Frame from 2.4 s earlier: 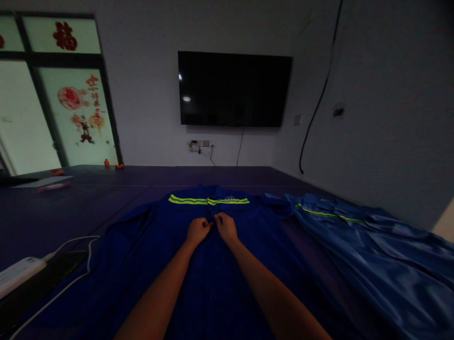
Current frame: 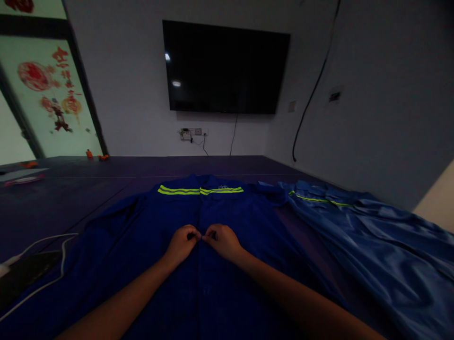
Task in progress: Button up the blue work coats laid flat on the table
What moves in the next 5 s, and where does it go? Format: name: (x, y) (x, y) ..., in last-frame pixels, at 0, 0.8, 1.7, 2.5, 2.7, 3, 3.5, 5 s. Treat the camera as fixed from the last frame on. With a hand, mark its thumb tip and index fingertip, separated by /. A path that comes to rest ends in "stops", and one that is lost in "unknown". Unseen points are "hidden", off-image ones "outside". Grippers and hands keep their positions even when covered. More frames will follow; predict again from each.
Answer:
left hand: (199, 236)/(200, 241) (198, 234)/(200, 241) (199, 232)/(198, 240) (201, 239)/(203, 243) (202, 239)/(205, 243) (203, 243)/(209, 244) (203, 246)/(209, 244) (204, 249)/(209, 248)

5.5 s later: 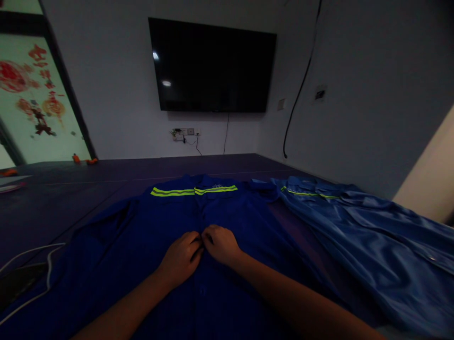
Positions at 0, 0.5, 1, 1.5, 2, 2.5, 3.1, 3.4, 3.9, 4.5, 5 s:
left hand: (200, 251)/(204, 252) (200, 250)/(203, 253) (201, 249)/(204, 253) (200, 249)/(203, 253) (200, 249)/(202, 255) (201, 247)/(201, 257) (201, 248)/(199, 260) (203, 250)/(202, 260) (202, 250)/(201, 261) (205, 254)/(194, 262) (207, 296)/(203, 294)
right hand: (204, 237)/(203, 240) (204, 236)/(203, 240) (206, 238)/(202, 240) (207, 241)/(203, 239) (208, 242)/(203, 239) (208, 242)/(204, 241) (208, 242)/(204, 241) (202, 236)/(204, 239) (204, 236)/(205, 238) (208, 235)/(206, 235) (197, 267)/(212, 286)

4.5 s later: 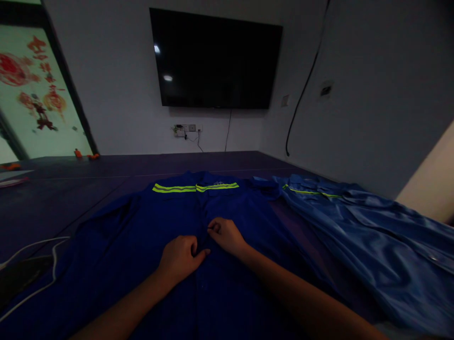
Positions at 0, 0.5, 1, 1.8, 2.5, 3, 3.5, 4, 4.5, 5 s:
left hand: (206, 250)/(195, 257) (208, 290)/(205, 288) (204, 290)/(197, 288) (204, 283)/(196, 281) (194, 291)/(201, 286) (197, 296)/(201, 289) (200, 295)/(198, 290) (203, 289)/(196, 291) (202, 290)/(194, 291) (207, 294)/(196, 291)
right hand: (209, 231)/(208, 231) (199, 263)/(213, 281) (206, 298)/(207, 289) (207, 285)/(210, 287) (207, 286)/(210, 289) (208, 285)/(210, 287) (206, 284)/(209, 286) (205, 284)/(210, 287) (204, 284)/(209, 288) (206, 300)/(210, 291)

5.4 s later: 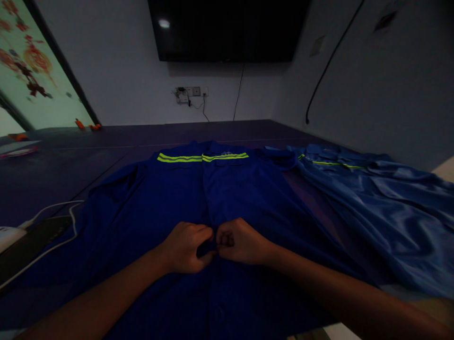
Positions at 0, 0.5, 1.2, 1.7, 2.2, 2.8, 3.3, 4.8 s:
left hand: (212, 253)/(206, 248) (207, 249)/(209, 247) (208, 247)/(208, 246) (211, 243)/(205, 243) (213, 241)/(205, 242) (215, 253)/(204, 247) (226, 270)/(205, 271) (215, 270)/(209, 282)
right hand: (221, 255)/(220, 250) (223, 252)/(222, 250) (222, 252)/(221, 250) (223, 251)/(221, 250) (223, 251)/(220, 250) (222, 248)/(223, 248) (226, 238)/(225, 239) (220, 295)/(218, 285)

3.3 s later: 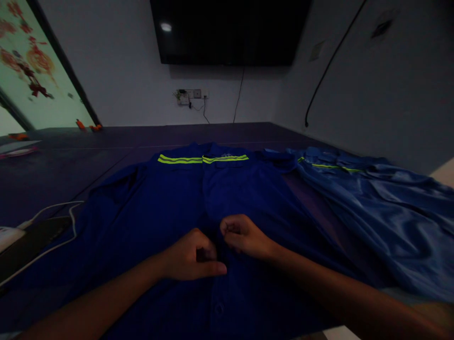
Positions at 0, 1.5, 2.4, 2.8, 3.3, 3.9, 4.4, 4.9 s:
dark blue work coat with yellow stripes: (210, 217) (207, 218) (206, 218) (206, 218) (207, 217) (207, 217) (205, 208) (205, 204)
left hand: (226, 273)/(205, 273) (214, 272)/(208, 285) (213, 274)/(208, 283) (213, 265)/(210, 278) (219, 278)/(223, 286) (195, 201)/(198, 201) (199, 173)/(202, 173) (201, 167)/(204, 166)
right hand: (225, 240)/(225, 241) (219, 298)/(218, 287) (218, 291)/(222, 291) (217, 293)/(227, 284) (217, 222)/(217, 235) (227, 200)/(220, 198) (207, 169)/(207, 168) (205, 161)/(210, 168)

